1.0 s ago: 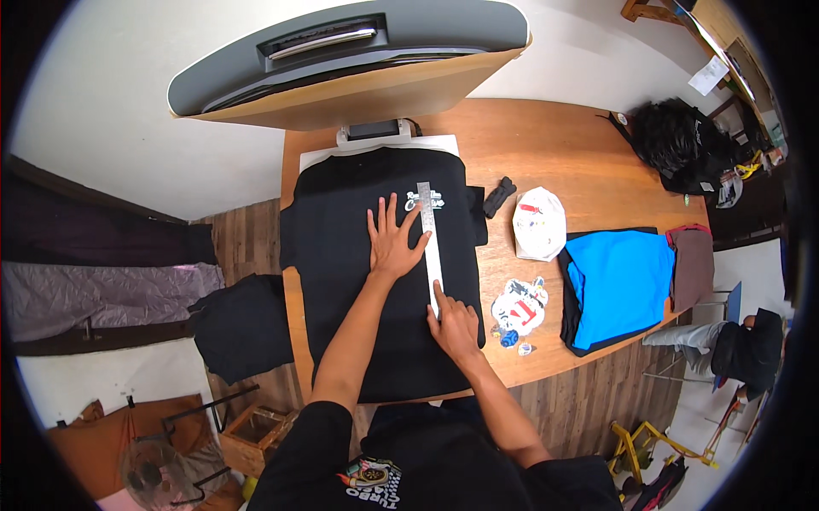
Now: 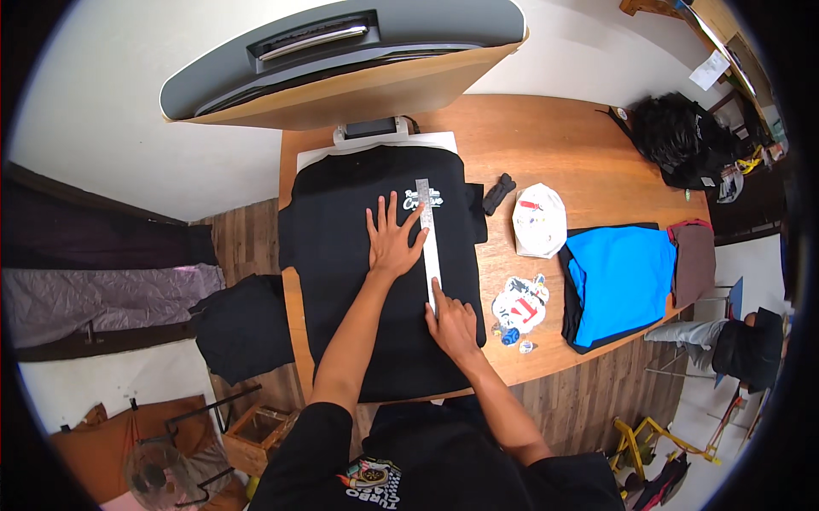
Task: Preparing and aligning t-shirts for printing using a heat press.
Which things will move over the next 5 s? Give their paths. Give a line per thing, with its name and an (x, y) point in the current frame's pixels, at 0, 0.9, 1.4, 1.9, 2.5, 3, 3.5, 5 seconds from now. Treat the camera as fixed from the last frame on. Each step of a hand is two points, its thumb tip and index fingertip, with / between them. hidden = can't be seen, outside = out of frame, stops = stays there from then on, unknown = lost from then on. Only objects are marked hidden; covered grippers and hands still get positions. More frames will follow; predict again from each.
metal ruler: (430, 247) (430, 247) (431, 243) (457, 262) (464, 217) stops
right hand: (425, 306)/(431, 279) (427, 306)/(432, 279) (433, 309)/(438, 283) (501, 294)/(504, 274) (521, 222)/(521, 208) (519, 219)/(517, 205) stops

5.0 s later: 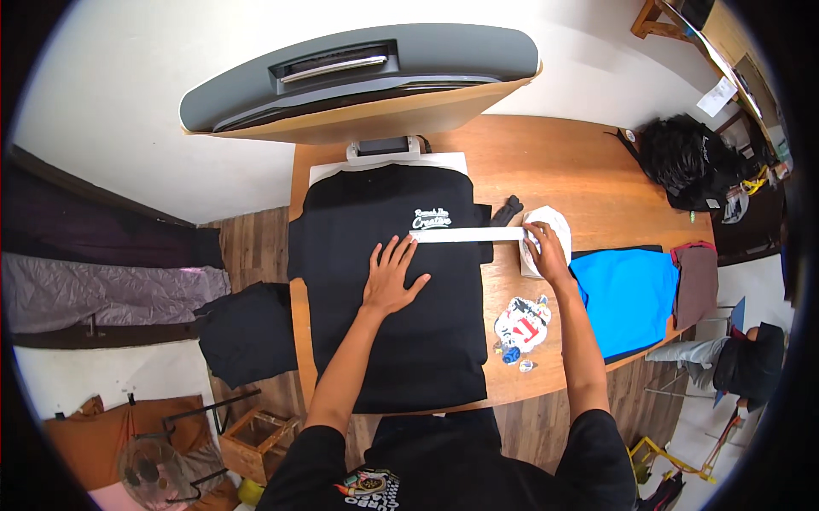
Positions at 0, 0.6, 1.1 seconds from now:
metal ruler: (471, 234) (470, 234) (466, 279)
right hand: (523, 238)/(523, 224) (523, 239)/(523, 225) (505, 323)/(509, 301)

